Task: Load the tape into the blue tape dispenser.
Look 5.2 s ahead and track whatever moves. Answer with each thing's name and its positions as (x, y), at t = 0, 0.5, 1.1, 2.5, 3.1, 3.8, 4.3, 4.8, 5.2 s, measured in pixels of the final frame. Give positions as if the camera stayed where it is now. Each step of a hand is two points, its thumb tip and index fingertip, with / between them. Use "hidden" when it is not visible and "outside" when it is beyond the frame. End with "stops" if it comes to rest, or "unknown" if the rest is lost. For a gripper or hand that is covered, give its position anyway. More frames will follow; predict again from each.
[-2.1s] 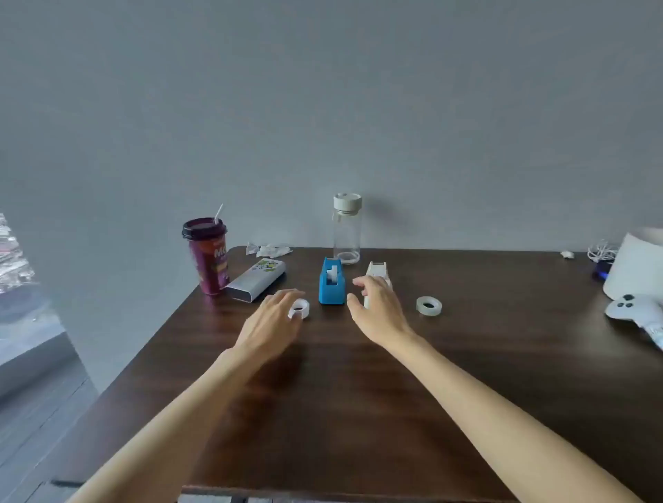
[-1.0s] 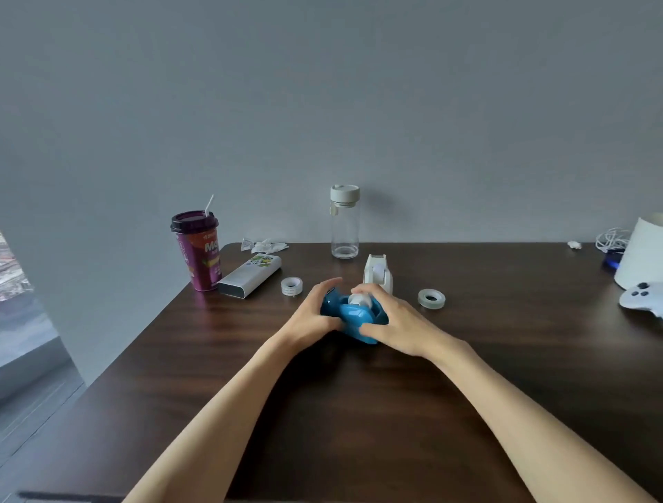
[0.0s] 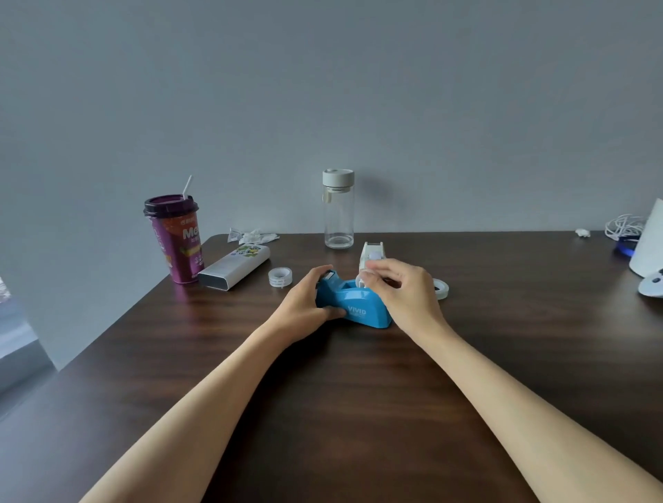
thin white tape roll: (364, 280) (364, 277) (374, 274) (350, 338) stops
clear tape roll: (280, 277) (280, 277) (280, 277) (280, 277) (284, 277) (333, 246) (358, 262) (366, 278) (368, 271)
small white dispenser spindle: (362, 282) (363, 278) (351, 315) (346, 294) (352, 284) (359, 267) (364, 266) (367, 281) (369, 276)
left hand: (343, 314)/(332, 267) (377, 299)/(354, 282) (352, 314)/(347, 313) (345, 299)/(345, 293) (288, 290)/(283, 265) (325, 246)/(332, 237) (344, 262)/(360, 255) (350, 271)/(364, 265) (345, 277)/(347, 253)
right hand: (364, 273)/(366, 262) (364, 266)/(367, 262) (374, 264)/(377, 261) (351, 307)/(349, 277) (362, 289)/(352, 275) (363, 278)/(362, 257) (362, 280)/(370, 249) (358, 284)/(369, 268) (362, 275)/(367, 253)

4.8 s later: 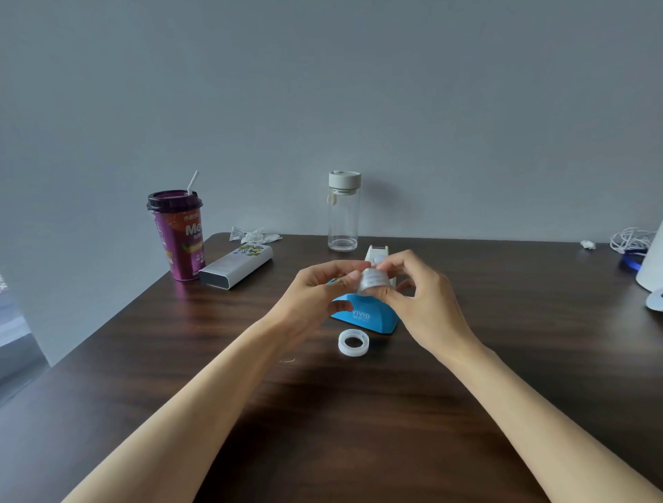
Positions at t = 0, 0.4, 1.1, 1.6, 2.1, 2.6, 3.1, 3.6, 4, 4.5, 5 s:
blue tape dispenser: (363, 310) (363, 310) (363, 310) (363, 310) (363, 310) (363, 310) (363, 310) (352, 306) (348, 300) (330, 279) (336, 270)
white tape dispenser: (377, 256) (377, 256) (377, 256) (377, 256) (377, 256) (377, 256) (377, 256) (377, 256) (377, 256) (377, 256) (370, 276)
clear tape roll: (374, 281) (377, 274) (375, 275) (377, 284) (374, 287) (374, 286) (372, 287) (370, 287) (360, 284) (336, 266) (336, 259)
left hand: (357, 274)/(371, 268) (352, 280)/(355, 255) (332, 273)/(339, 258) (328, 276)/(339, 262) (320, 275)/(326, 259) (313, 260)/(310, 243) (310, 276)/(310, 259) (312, 297)/(324, 286) (313, 298)/(315, 286) (335, 308)/(322, 281) (330, 285)/(311, 277)
right hand: (365, 287)/(376, 271) (370, 278)/(374, 256) (376, 279)/(380, 251) (378, 282)/(374, 266) (368, 289)/(362, 273) (370, 293)/(368, 269) (370, 293)/(371, 269) (376, 318)/(372, 262) (354, 321)/(372, 287) (337, 283)/(356, 287) (375, 266)/(377, 263)

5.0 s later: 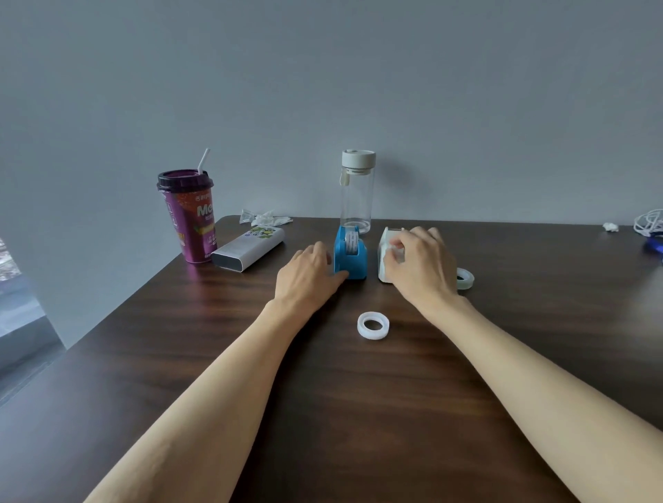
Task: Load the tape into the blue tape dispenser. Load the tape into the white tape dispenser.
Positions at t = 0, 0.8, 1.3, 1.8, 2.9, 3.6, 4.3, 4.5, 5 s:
white tape dispenser: (392, 256) (402, 266) (416, 285) (427, 299) (421, 287) stops
thin white tape roll: (373, 326) (322, 300) (320, 268) (326, 268) stops
yellowish clear tape roll: (464, 279) (464, 279) hidden hidden hidden hidden (463, 279) (461, 278) (420, 239)
empty white tape core: hidden (411, 260) (422, 270) (432, 277) (407, 290) (412, 286) (424, 313) stops
small white dispenser spindle: hidden hidden hidden hidden (400, 290) (387, 289) (395, 283) (397, 280) (398, 250)
left hand: (346, 267)/(326, 259) (345, 294)/(334, 284) (318, 274)/(321, 256) (400, 297)/(393, 255) (409, 300)/(382, 288) (401, 296)/(389, 279) (394, 296)/(392, 270) (392, 290)/(396, 274) (400, 259)/(394, 255)
right hand: (393, 247)/(395, 245) (396, 281)/(407, 237) (413, 296)/(403, 266) (415, 278)/(405, 272) (397, 284)/(403, 275) (399, 286)/(411, 275) (470, 272)/(458, 264) (457, 283)/(458, 279) (424, 237)/(416, 247)

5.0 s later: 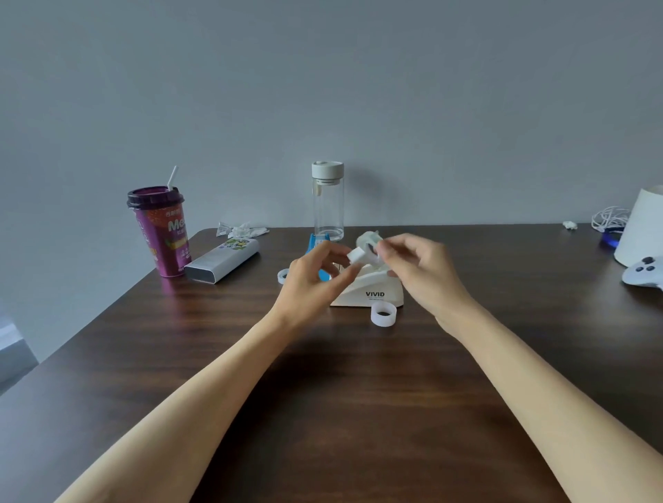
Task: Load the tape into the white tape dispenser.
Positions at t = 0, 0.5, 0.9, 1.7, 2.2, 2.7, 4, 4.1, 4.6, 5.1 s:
yellowish clear tape roll: (370, 245) (365, 255) (365, 262) (360, 260) (358, 264) (361, 262) (375, 245) (379, 244) (380, 252) (380, 261)
small white dispenser spindle: (356, 256) (359, 259) (360, 263) (358, 262) (356, 266) hidden (376, 241) (380, 241) (380, 254) (382, 264)
left hand: (358, 264)/(353, 260) (361, 268)/(356, 265) (359, 269)/(355, 266) (367, 268)/(354, 265) (362, 269)/(352, 268) (358, 246)/(350, 257) (343, 246)/(344, 259) (345, 247)/(348, 258) (341, 256)/(345, 254) (335, 262)/(339, 254)
right hand: (379, 243)/(374, 252) (375, 251)/(368, 258) (373, 258)/(364, 251) (368, 264)/(363, 249) (363, 266)/(361, 254) (365, 266)/(364, 244) (387, 238)/(384, 238) (385, 243)/(389, 234) (384, 257)/(382, 236) (387, 261)/(380, 247)

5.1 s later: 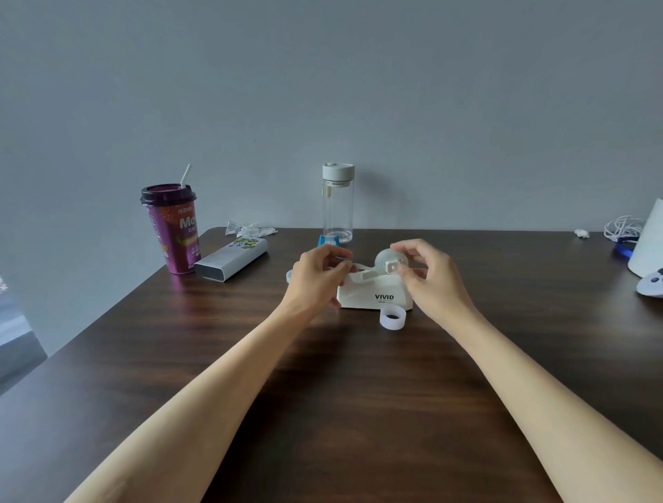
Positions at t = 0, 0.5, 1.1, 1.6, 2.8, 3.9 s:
white tape dispenser: (374, 291) (374, 291) (374, 291) (374, 291) (387, 286) (381, 267)
yellowish clear tape roll: (391, 263) (388, 269) (384, 270) (385, 270) (403, 269) (382, 254)
left hand: (345, 263)/(349, 256) (345, 266)/(349, 256) (336, 259)/(337, 252) (314, 271)/(317, 269) (341, 293)/(352, 289) (341, 291)/(348, 288)
right hand: (397, 264)/(390, 250) (407, 267)/(389, 254) (403, 269)/(389, 260) (404, 268)/(391, 254) (403, 292)/(412, 258) (377, 302)/(394, 295)

